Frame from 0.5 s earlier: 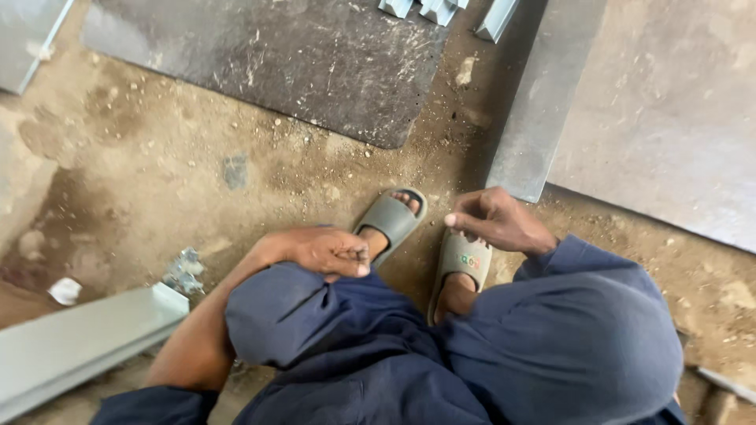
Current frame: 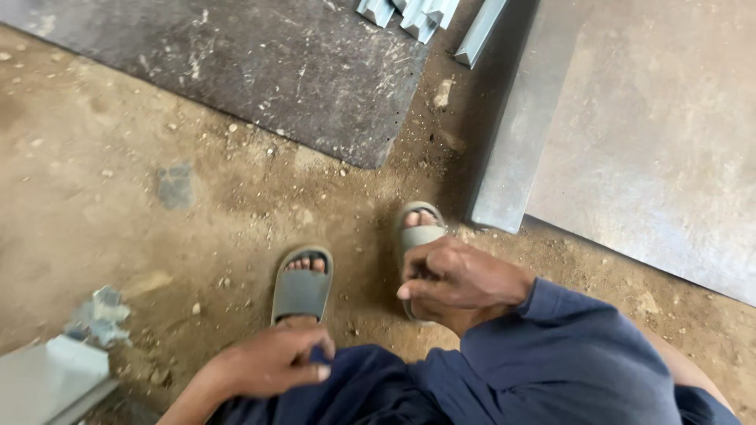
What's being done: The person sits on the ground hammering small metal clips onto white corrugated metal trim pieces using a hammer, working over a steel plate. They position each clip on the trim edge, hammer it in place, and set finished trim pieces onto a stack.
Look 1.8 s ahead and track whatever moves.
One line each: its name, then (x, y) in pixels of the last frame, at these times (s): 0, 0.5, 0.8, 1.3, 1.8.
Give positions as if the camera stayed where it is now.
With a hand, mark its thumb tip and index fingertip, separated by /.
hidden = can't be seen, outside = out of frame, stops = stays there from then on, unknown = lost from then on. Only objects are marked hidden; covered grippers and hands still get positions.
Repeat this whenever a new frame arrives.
bunch of white corrugated metal trim pieces: (444, 11) (444, 11) (444, 11) outside (389, 53)
left hand: (328, 367)/(325, 351) (337, 288)/(330, 283) (338, 282)/(332, 274) (336, 285)/(327, 280) (318, 157)/(310, 137)
right hand: (407, 293)/(416, 288) (413, 86)/(429, 69) outside (435, 14)/(460, 23) (384, 139)/(409, 120)

